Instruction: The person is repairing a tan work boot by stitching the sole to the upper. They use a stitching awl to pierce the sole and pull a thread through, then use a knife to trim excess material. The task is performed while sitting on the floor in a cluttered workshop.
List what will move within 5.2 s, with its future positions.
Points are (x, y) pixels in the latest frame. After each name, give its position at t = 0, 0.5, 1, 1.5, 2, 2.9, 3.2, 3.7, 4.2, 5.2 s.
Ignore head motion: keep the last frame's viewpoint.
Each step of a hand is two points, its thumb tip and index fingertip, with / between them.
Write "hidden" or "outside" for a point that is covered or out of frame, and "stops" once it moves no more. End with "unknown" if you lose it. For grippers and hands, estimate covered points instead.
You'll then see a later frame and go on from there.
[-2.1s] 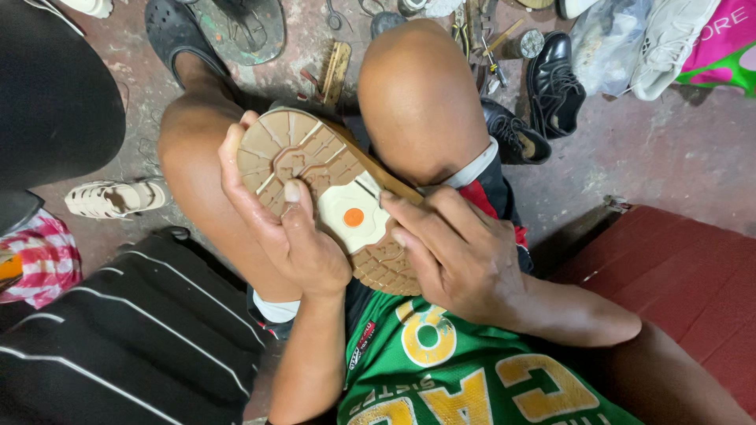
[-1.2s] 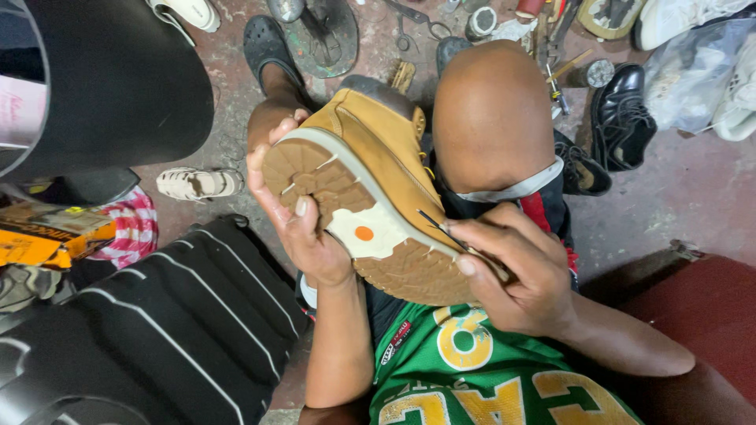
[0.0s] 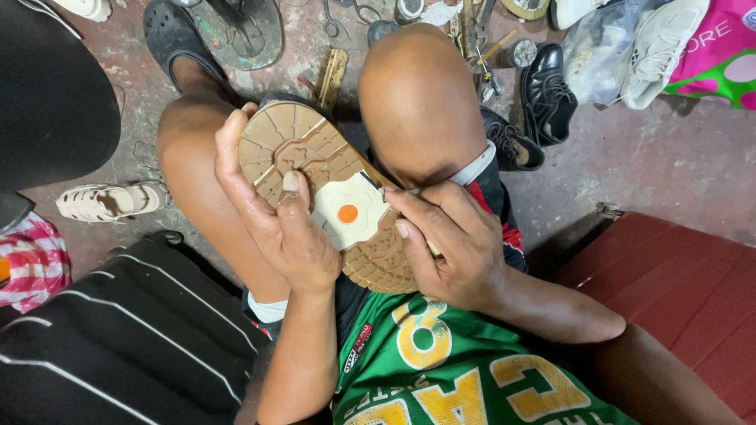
tan work boot: (333, 196) (333, 195) (332, 194) (302, 202) (298, 230) (303, 208) (305, 198) (312, 201) stops
wooden-handled stitching awl: (392, 199) (390, 196) (390, 195) (445, 208) (350, 204) (351, 177) (364, 156) (365, 135) (364, 150) (369, 144)
left hand: (297, 185)/(245, 127) (297, 185)/(245, 127) (297, 185)/(244, 128) (230, 222)/(183, 147) (244, 245)/(210, 173) (276, 236)/(243, 174) (286, 225)/(254, 166) (285, 204)/(244, 150) (287, 200)/(252, 156) (283, 200)/(249, 158)
right hand: (407, 220)/(395, 189) (406, 216)/(395, 187) (404, 216)/(394, 185) (430, 221)/(430, 195) (323, 231)/(322, 194) (338, 207)/(323, 170) (350, 199)/(337, 164) (353, 166)/(327, 124) (331, 192)/(317, 146) (371, 149)/(328, 123)

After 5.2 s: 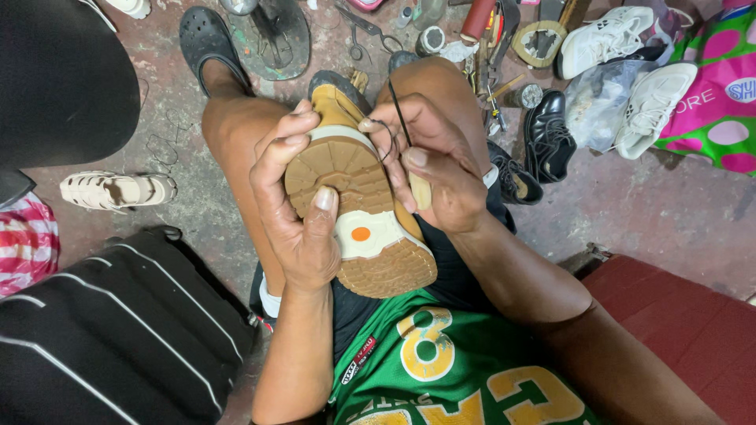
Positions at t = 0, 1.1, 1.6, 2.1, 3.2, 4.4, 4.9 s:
tan work boot: (354, 198) (331, 199) (314, 213) stops
wooden-handled stitching awl: (411, 150) (439, 128) (473, 116) (464, 121) (457, 123) stops
left hand: (330, 189)/(304, 147) (258, 198)/(232, 143) (204, 205)/(187, 147) (205, 206)/(189, 150) (209, 208)/(193, 155) (210, 209)/(196, 161) (214, 212)/(198, 162)
right hand: (415, 153)/(374, 127) (439, 123)/(427, 113) (486, 109)/(466, 136) (465, 122)/(460, 140) (440, 146)/(448, 145) (452, 136)/(438, 141) (457, 132)/(437, 139)

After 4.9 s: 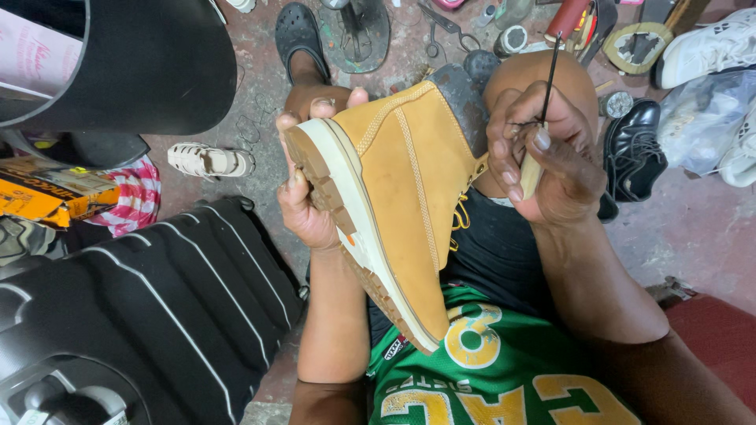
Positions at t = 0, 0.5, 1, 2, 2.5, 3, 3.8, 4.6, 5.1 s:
tan work boot: (389, 196) (388, 196) (388, 194) (387, 202) (392, 195) (386, 189) (375, 204) (375, 218) (416, 211)
wooden-handled stitching awl: (542, 125) (543, 125) (546, 125) (441, 167) (480, 169) (500, 201) (509, 210) (519, 168) (561, 164)
left hand: (301, 181)/(296, 134) (299, 179)/(295, 134) (301, 176)/(299, 135) (325, 195)/(308, 145) (336, 179)/(322, 128) (296, 197)/(284, 152) (277, 190)/(272, 147) (292, 184)/(295, 152) (325, 190)/(325, 144)
right hand: (545, 133)/(520, 139) (548, 136)/(524, 139) (522, 144)/(514, 139) (400, 218)/(422, 180) (485, 180)/(461, 168) (504, 203)/(482, 181) (512, 216)/(499, 189) (474, 202)/(501, 154) (581, 161)/(564, 151)

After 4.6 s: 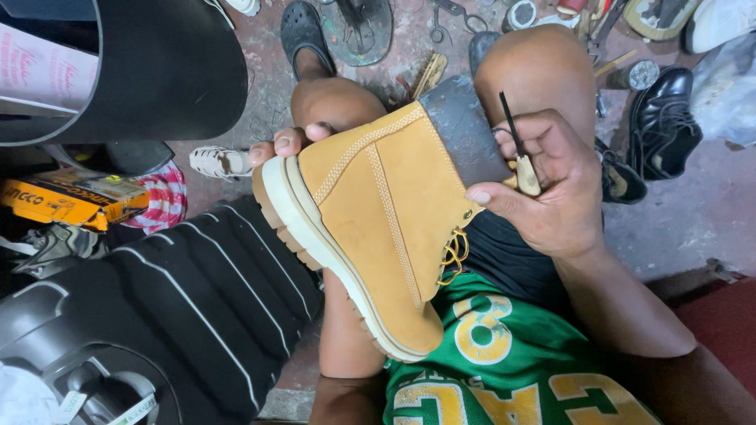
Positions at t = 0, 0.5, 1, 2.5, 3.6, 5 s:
tan work boot: (372, 215) (412, 207) (409, 210) (444, 206) stops
wooden-handled stitching awl: (521, 156) (563, 149) (550, 200) (489, 179) stops
left hand: (288, 185)/(287, 154) (318, 191)/(315, 144) (331, 189)/(319, 136) (454, 174)/(424, 123) (450, 175)/(426, 125) (464, 187)/(429, 126)
right hand: (474, 194)/(501, 142) (584, 146)/(567, 135) (555, 212)/(552, 191) (510, 202)/(502, 174) (505, 203)/(501, 177) (513, 206)/(502, 172)

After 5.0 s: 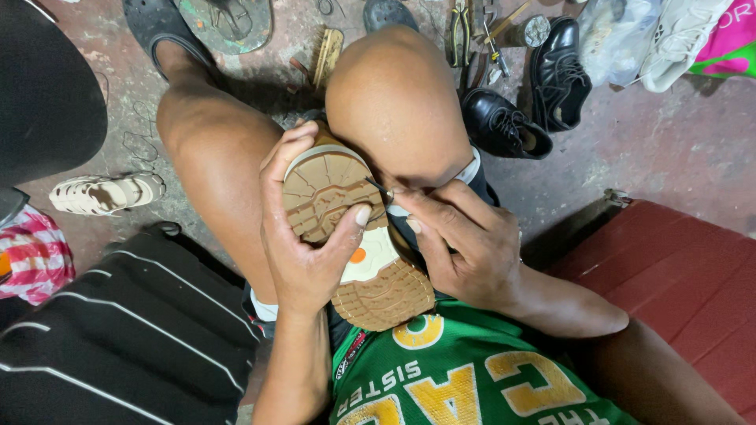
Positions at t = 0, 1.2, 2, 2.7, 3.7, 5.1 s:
wooden-handled stitching awl: (391, 194) (385, 192) (381, 187) (377, 184) (391, 190) (380, 178)
left hand: (368, 208)/(310, 151) (370, 209)/(309, 152) (371, 210)/(309, 152) (370, 210)/(310, 151) (379, 221)/(320, 149) (382, 217)/(317, 144)
right hand: (424, 216)/(401, 188) (420, 218)/(398, 188) (416, 213)/(391, 182) (412, 206)/(387, 176) (423, 211)/(399, 189) (419, 198)/(388, 172)

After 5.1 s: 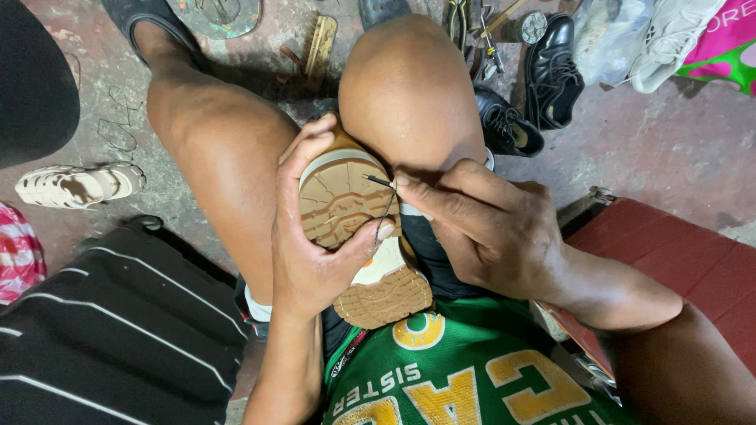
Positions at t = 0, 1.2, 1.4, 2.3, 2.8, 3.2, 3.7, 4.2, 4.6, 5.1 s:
tan work boot: (360, 234) (354, 231) (353, 231) (398, 257) (369, 236) (367, 225) stops
wooden-handled stitching awl: (393, 184) (378, 173) (374, 169) (462, 211) (418, 169) (413, 164) (406, 160) (399, 160) stops
left hand: (391, 224)/(325, 145) (385, 218)/(323, 142) (386, 215)/(319, 135) (447, 260)/(380, 147) (405, 232)/(340, 130) (407, 231)/(340, 123) (406, 232)/(336, 126) (407, 233)/(334, 126) (406, 234)/(338, 126) (409, 236)/(339, 129)
right hand: (432, 206)/(404, 179) (421, 191)/(389, 167) (419, 181)/(384, 164) (488, 223)/(476, 214) (455, 181)/(430, 161) (452, 172)/(425, 159) (461, 173)/(417, 152) (455, 169)/(406, 151) (464, 170)/(408, 149) (458, 166)/(409, 150)

